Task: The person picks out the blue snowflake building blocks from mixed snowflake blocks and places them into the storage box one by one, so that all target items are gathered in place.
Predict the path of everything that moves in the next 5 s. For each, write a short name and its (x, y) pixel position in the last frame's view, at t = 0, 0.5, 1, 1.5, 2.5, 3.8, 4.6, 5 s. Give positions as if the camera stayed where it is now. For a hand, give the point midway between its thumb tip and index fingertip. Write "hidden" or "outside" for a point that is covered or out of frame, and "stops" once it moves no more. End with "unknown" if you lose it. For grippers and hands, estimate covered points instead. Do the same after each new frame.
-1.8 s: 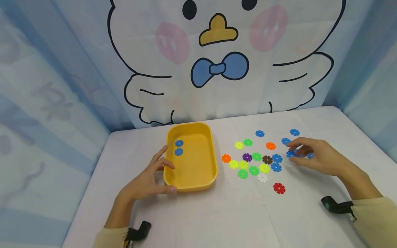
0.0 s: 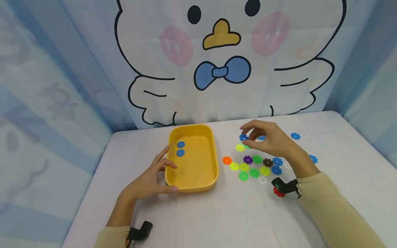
blue snowflake block: (244, 138) (231, 137) (218, 137) (206, 136) (182, 136) (179, 158) (180, 162) (180, 162)
right hand: (243, 137) (231, 137) (217, 137) (206, 136) (181, 137) (178, 157) (177, 154) (177, 149)

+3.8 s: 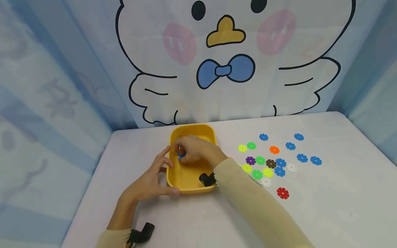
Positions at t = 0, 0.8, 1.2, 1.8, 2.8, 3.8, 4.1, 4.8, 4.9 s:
right hand: (180, 157) (179, 154) (179, 149) (198, 147) (273, 146) (314, 141) (318, 144) (318, 155) (317, 155)

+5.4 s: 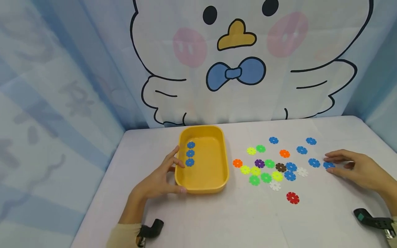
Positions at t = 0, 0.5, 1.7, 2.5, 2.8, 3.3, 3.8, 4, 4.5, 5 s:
blue snowflake block: (329, 165) (329, 165) (334, 169) (331, 165) (327, 159) (312, 149) (294, 142) (286, 141) (270, 131) (255, 124)
right hand: (325, 162) (324, 165) (327, 169) (326, 165) (321, 159) (309, 151) (291, 144) (284, 142) (268, 133) (252, 126)

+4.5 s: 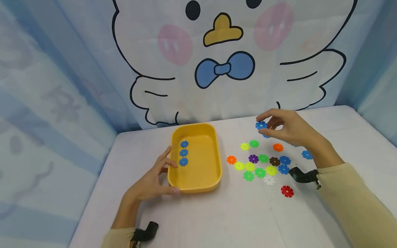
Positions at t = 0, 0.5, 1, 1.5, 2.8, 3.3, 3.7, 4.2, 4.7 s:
blue snowflake block: (261, 125) (246, 119) (228, 118) (211, 121) (185, 136) (184, 151) (183, 165) (183, 171) (183, 170)
right hand: (260, 127) (243, 121) (227, 120) (210, 124) (183, 137) (183, 152) (184, 166) (183, 173) (182, 171)

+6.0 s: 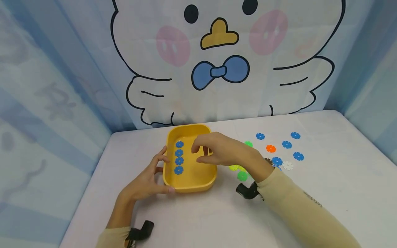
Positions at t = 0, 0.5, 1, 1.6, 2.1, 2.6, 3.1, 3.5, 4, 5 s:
right hand: (197, 158) (219, 154) (251, 151) (276, 153) (295, 151) (302, 153) (303, 153) (302, 154) stops

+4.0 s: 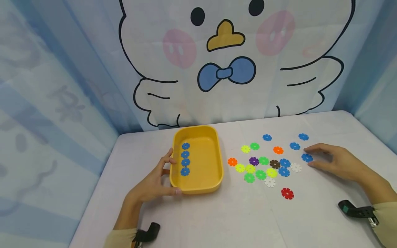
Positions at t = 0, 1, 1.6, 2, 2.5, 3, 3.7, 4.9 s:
blue snowflake block: (307, 158) (309, 156) (312, 156) (310, 160) (309, 160) (308, 153) (287, 145) (242, 139)
right hand: (307, 158) (307, 155) (309, 156) (306, 159) (306, 160) (305, 154) (285, 146) (241, 140)

